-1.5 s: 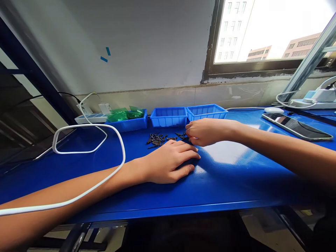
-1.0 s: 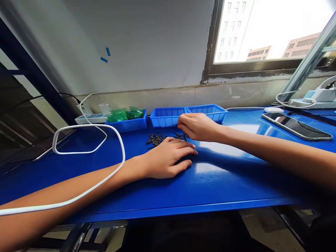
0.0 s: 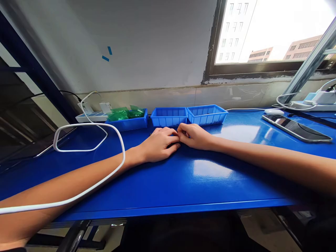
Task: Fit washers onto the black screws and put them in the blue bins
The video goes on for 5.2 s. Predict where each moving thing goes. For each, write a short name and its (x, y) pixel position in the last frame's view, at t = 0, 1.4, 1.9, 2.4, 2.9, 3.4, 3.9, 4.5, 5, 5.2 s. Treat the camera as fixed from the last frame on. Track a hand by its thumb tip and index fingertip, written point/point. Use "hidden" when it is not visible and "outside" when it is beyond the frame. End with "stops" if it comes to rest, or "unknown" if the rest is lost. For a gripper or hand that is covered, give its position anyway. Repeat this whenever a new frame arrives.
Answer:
right hand: (178, 135)/(180, 137) (178, 134)/(178, 138) (182, 138)/(178, 136) (182, 137)/(179, 134) (183, 136)/(180, 134) (181, 137)/(180, 136) (182, 136)/(181, 137) (180, 134)/(178, 132) (179, 132)/(179, 131) (180, 130)/(180, 130)

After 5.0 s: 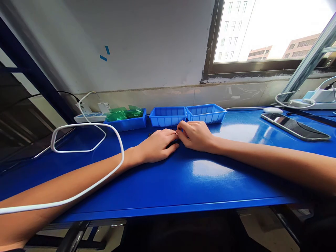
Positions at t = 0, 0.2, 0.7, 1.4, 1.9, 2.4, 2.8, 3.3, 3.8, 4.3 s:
left hand: (178, 146)/(183, 144) (178, 146)/(183, 143) (178, 146)/(180, 145) (177, 144)/(176, 145) (175, 140)/(170, 142) (175, 137)/(169, 142) (175, 138)/(169, 145) (175, 141)/(169, 147) (175, 138)/(168, 145) (175, 138)/(168, 145)
right hand: (178, 131)/(177, 130) (178, 129)/(179, 129) (176, 132)/(180, 135) (177, 129)/(181, 135) (176, 135)/(184, 141) (176, 133)/(183, 139) (175, 136)/(180, 141) (175, 138)/(177, 141) (177, 135)/(175, 135) (177, 138)/(177, 141)

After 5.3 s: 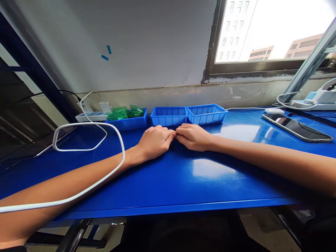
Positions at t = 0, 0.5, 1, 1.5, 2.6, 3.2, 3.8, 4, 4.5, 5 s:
left hand: (174, 135)/(170, 140) (174, 135)/(171, 139) (174, 135)/(173, 140) (174, 136)/(173, 137) (174, 133)/(171, 144) (172, 133)/(172, 135) (173, 133)/(170, 135) (173, 134)/(172, 135) (172, 133)/(172, 132) (172, 132)/(171, 133)
right hand: (176, 137)/(179, 142) (176, 137)/(180, 142) (177, 137)/(180, 142) (177, 137)/(179, 142) (176, 136)/(179, 142) (175, 136)/(177, 141) (178, 134)/(176, 132) (178, 134)/(176, 133) (177, 133)/(179, 136) (178, 132)/(178, 130)

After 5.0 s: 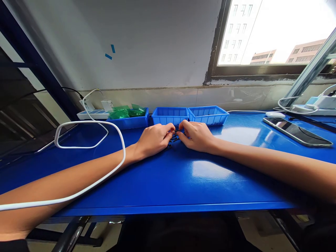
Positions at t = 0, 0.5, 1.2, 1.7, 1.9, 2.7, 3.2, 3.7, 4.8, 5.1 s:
left hand: (173, 132)/(172, 133) (174, 132)/(174, 132) (174, 133)/(177, 135) (174, 134)/(176, 135) (175, 135)/(176, 137) (175, 138)/(176, 135) (175, 139)/(176, 138) (176, 138)/(178, 136) (171, 132)/(170, 133) (171, 131)/(170, 133)
right hand: (179, 133)/(179, 131) (178, 132)/(180, 136) (178, 134)/(181, 140) (178, 135)/(180, 141) (179, 134)/(181, 139) (178, 136)/(180, 141) (179, 137)/(182, 143) (180, 135)/(184, 141) (178, 135)/(178, 134) (178, 135)/(178, 134)

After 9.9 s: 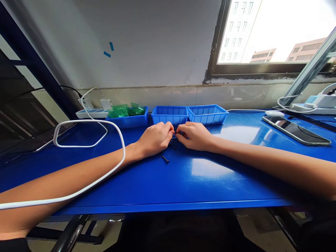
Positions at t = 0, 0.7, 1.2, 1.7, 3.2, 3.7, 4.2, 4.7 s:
right hand: (177, 135)/(179, 137) (176, 135)/(180, 138) (176, 135)/(179, 138) (176, 136)/(178, 138) (176, 136)/(178, 139) (176, 137)/(179, 140) (172, 138)/(178, 135) (176, 124)/(190, 134)

